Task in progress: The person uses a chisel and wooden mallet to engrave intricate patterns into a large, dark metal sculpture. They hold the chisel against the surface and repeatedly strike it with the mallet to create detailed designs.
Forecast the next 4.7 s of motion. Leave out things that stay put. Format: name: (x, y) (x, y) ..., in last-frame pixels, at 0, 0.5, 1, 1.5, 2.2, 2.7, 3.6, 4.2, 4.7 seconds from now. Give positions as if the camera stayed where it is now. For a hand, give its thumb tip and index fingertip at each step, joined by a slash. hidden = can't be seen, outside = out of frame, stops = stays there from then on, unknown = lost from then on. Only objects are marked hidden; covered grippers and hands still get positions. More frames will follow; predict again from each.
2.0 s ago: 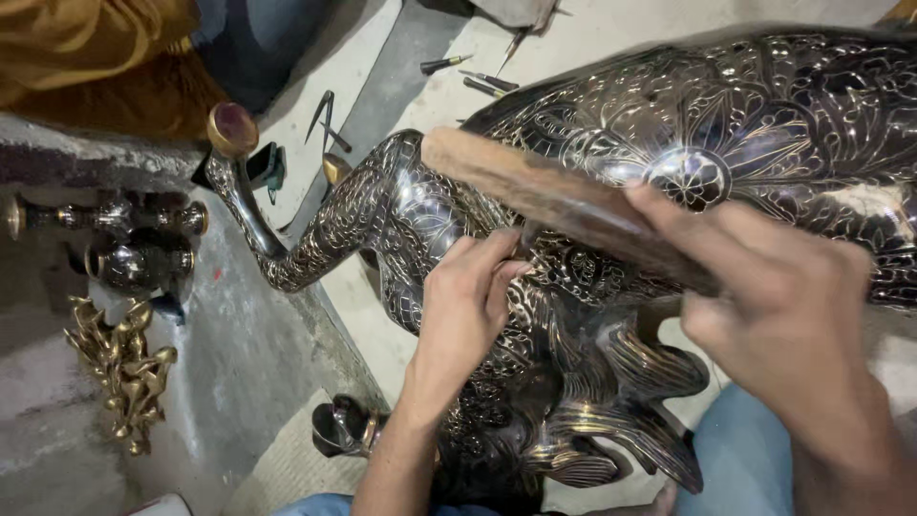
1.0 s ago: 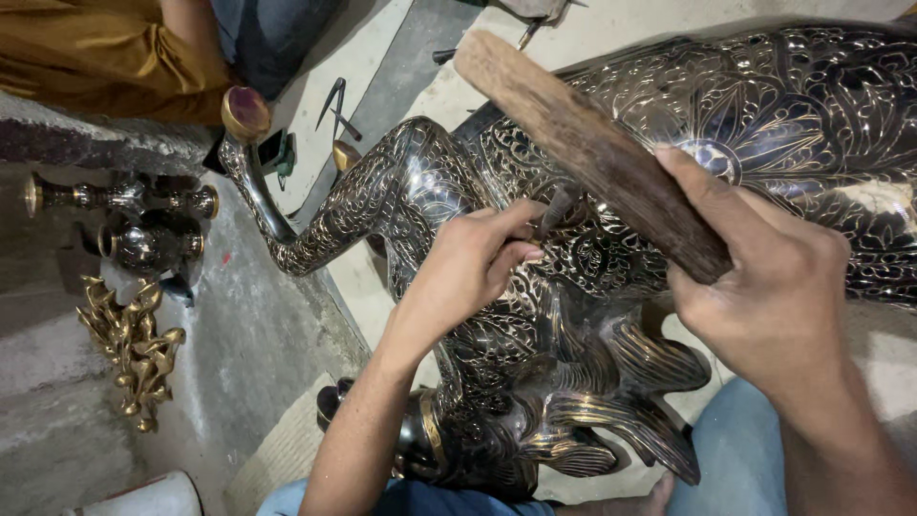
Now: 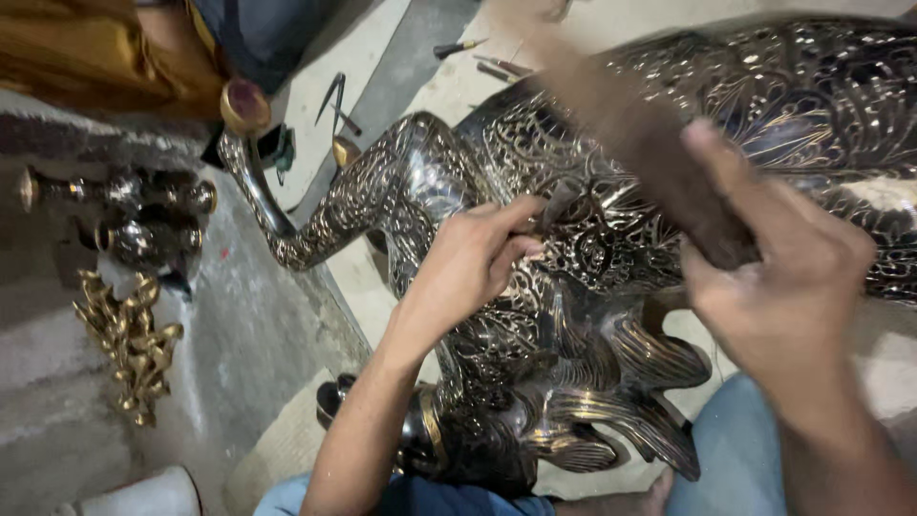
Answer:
wooden stick mallet: (638, 132) (672, 111) (626, 162) (607, 161) (606, 146) (609, 123) (621, 141) (596, 164) (598, 167)
small metal chisel: (553, 209) (554, 205) (555, 203) (550, 201) (497, 182) (528, 187) (536, 188) stops
left hand: (538, 242)/(539, 207) (535, 239)/(541, 206) (535, 237)/(540, 203) (529, 233)/(538, 203) (509, 214)/(496, 195) (524, 229)/(515, 192) (520, 225)/(527, 183) stops
right hand: (696, 244)/(683, 151) (706, 227)/(698, 139) (713, 230)/(715, 132) (703, 237)/(687, 152) (702, 238)/(688, 134) (693, 229)/(703, 128) (704, 233)/(692, 148) (700, 234)/(678, 167) (702, 219)/(680, 164)

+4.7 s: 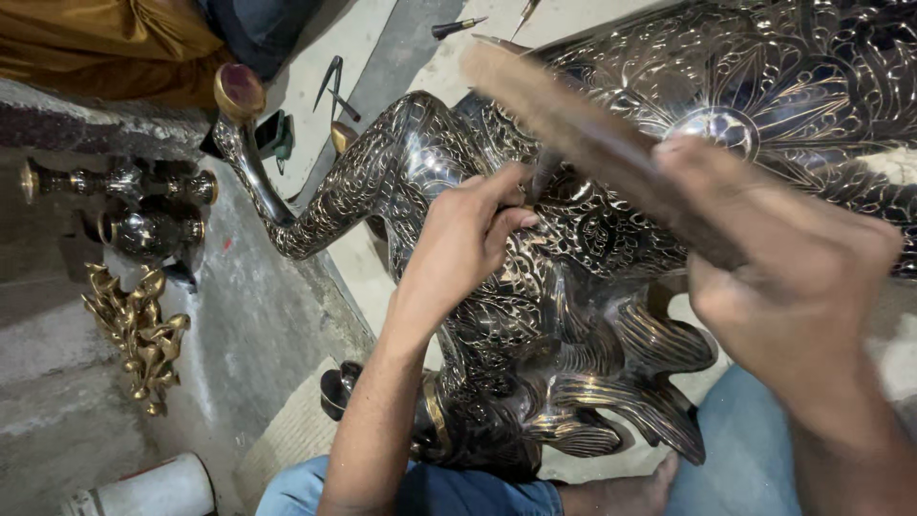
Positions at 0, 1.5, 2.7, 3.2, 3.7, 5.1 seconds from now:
wooden stick mallet: (605, 148) (503, 164) (488, 163) (480, 160) (475, 87) (597, 52)
small metal chisel: (542, 178) (490, 214) (491, 223) (492, 220) (506, 199) (509, 201)
left hand: (525, 210)/(535, 170) (506, 219)/(495, 211) (507, 227)/(498, 217) (504, 231)/(500, 210) (509, 235)/(505, 206) (528, 223)/(505, 191)
right hand: (711, 200)/(689, 143) (649, 197)/(581, 130) (618, 166)/(551, 124) (605, 161)/(527, 118) (638, 171)/(585, 97) (592, 143)/(620, 17)

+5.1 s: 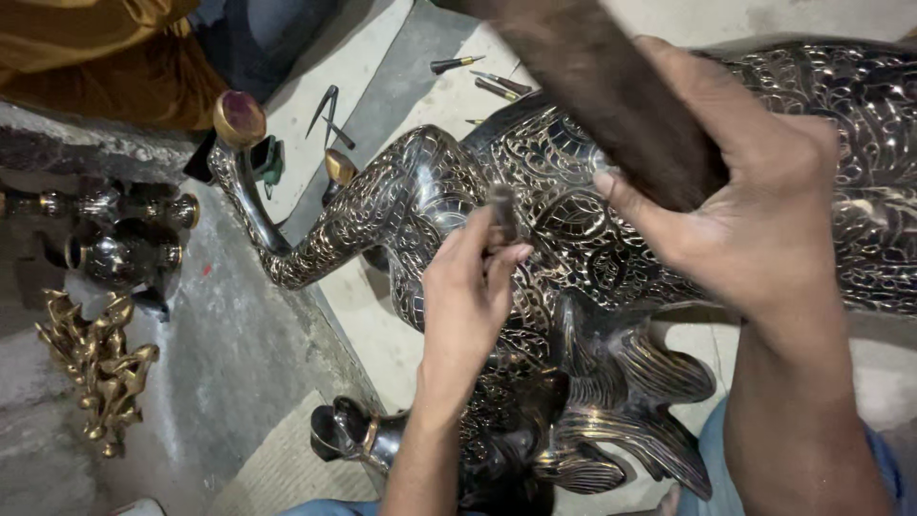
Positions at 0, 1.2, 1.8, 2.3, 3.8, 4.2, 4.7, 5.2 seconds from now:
wooden stick mallet: (602, 79) (517, 144) (516, 123) (499, 151) (502, 167) (505, 162) (507, 155) (494, 122)
small metal chisel: (504, 222) (515, 211) (518, 204) (515, 213) (482, 218) (487, 213) (492, 213) (500, 200)
left hand: (524, 245)/(501, 213) (506, 247)/(510, 203) (499, 248)/(508, 197) (502, 245)/(508, 197) (490, 230)/(484, 207) (487, 233)/(480, 196) (495, 231)/(492, 206) (501, 231)/(497, 194)
right hand: (594, 166)/(626, 46) (638, 170)/(575, 108) (634, 167)/(573, 109) (638, 172)/(575, 108) (620, 169)/(561, 113) (621, 153)/(560, 104) (641, 160)/(582, 115) (629, 163)/(578, 106)

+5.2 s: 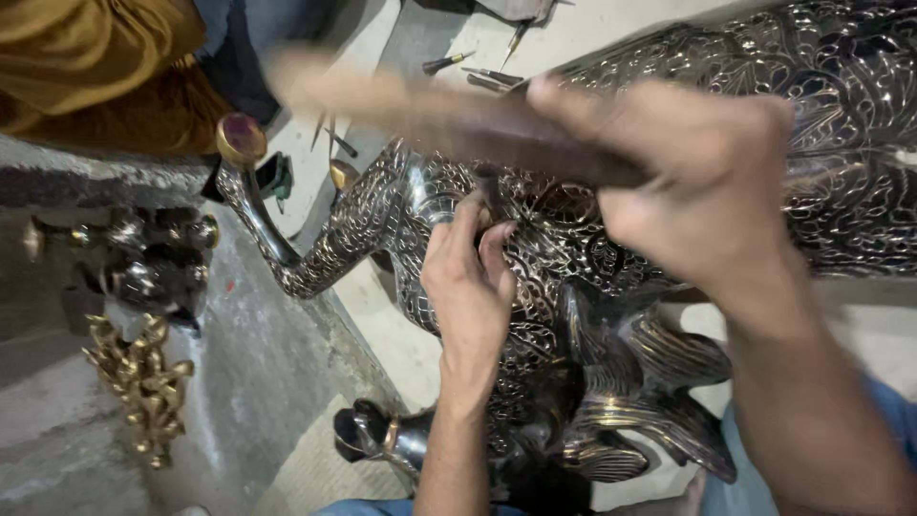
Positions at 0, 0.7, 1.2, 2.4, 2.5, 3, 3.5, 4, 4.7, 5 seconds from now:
wooden stick mallet: (466, 122) (506, 132) (549, 102) (558, 98) (544, 145) (553, 131) (599, 91) (550, 122) (555, 124) (601, 92)
small metal chisel: (489, 198) (464, 201) (509, 191) (523, 196) (521, 196) (523, 187) stops
left hand: (493, 229)/(484, 192) (493, 230)/(473, 202) (517, 227)/(504, 189) (520, 233)/(515, 194) (522, 229)/(515, 196) (521, 221)/(514, 184) stops
right hand: (611, 148)/(547, 96) (629, 138)/(565, 98) (645, 141)/(635, 73) (670, 172)/(624, 120) (669, 179)/(611, 127) (673, 155)/(635, 94) (660, 159)/(624, 103) (670, 163)/(631, 97) (678, 162)/(638, 97) (660, 156)/(634, 98)

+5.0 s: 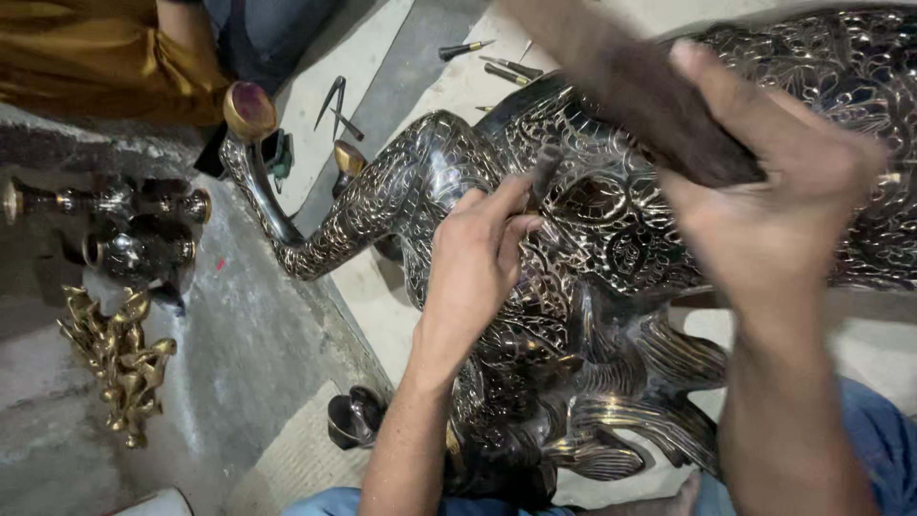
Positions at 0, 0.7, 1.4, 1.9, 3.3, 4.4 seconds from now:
wooden stick mallet: (630, 83) (568, 138) (612, 98) (687, 82) (617, 119) (667, 74)
small metal chisel: (543, 176) (526, 187) (545, 173) stops
right hand: (684, 156)/(665, 92) (671, 153)/(645, 115) (701, 174)/(696, 79) (710, 176)/(708, 103) (698, 179)/(672, 97) (678, 165)/(667, 99)

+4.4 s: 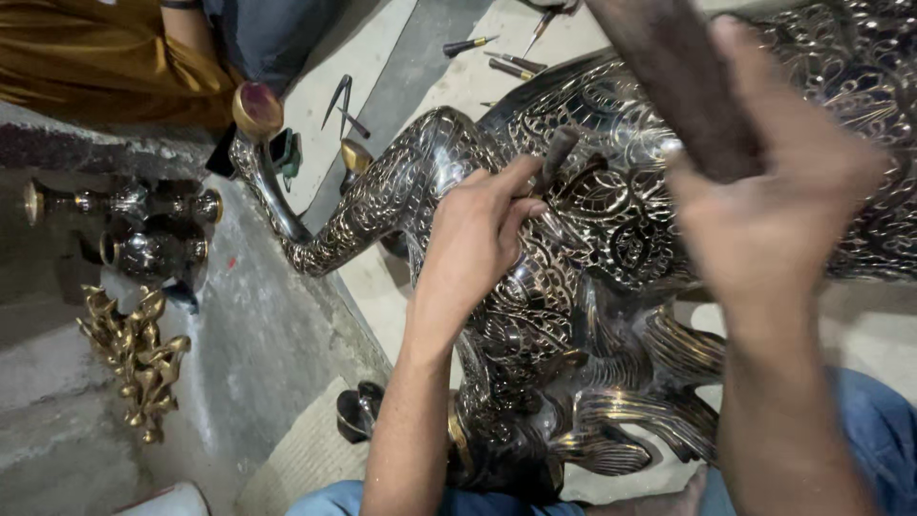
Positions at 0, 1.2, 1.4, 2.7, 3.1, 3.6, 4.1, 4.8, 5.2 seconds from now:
wooden stick mallet: (673, 64) (609, 86) (641, 81) (570, 93) (536, 178) (623, 35) outside outside (581, 23)
small metal chisel: (553, 161) (460, 184) (510, 191) (494, 194) (490, 217) (475, 254) (462, 249) (497, 199) (453, 207)
left hand: (540, 201)/(538, 164) (495, 214)/(482, 196) (526, 220)/(507, 189) (513, 220)/(494, 191) (502, 228)/(503, 207) (506, 247)/(497, 239) (484, 240)/(472, 234) (526, 192)/(515, 187) (486, 202)/(470, 198)
right hand: (686, 156)/(674, 89) (701, 153)/(703, 73) (706, 149)/(722, 65) (706, 162)/(702, 67) (689, 202)/(625, 117) (691, 112)/(702, 26) (629, 98)/(658, 19) (670, 61)/outside (651, 79)/(644, 19)

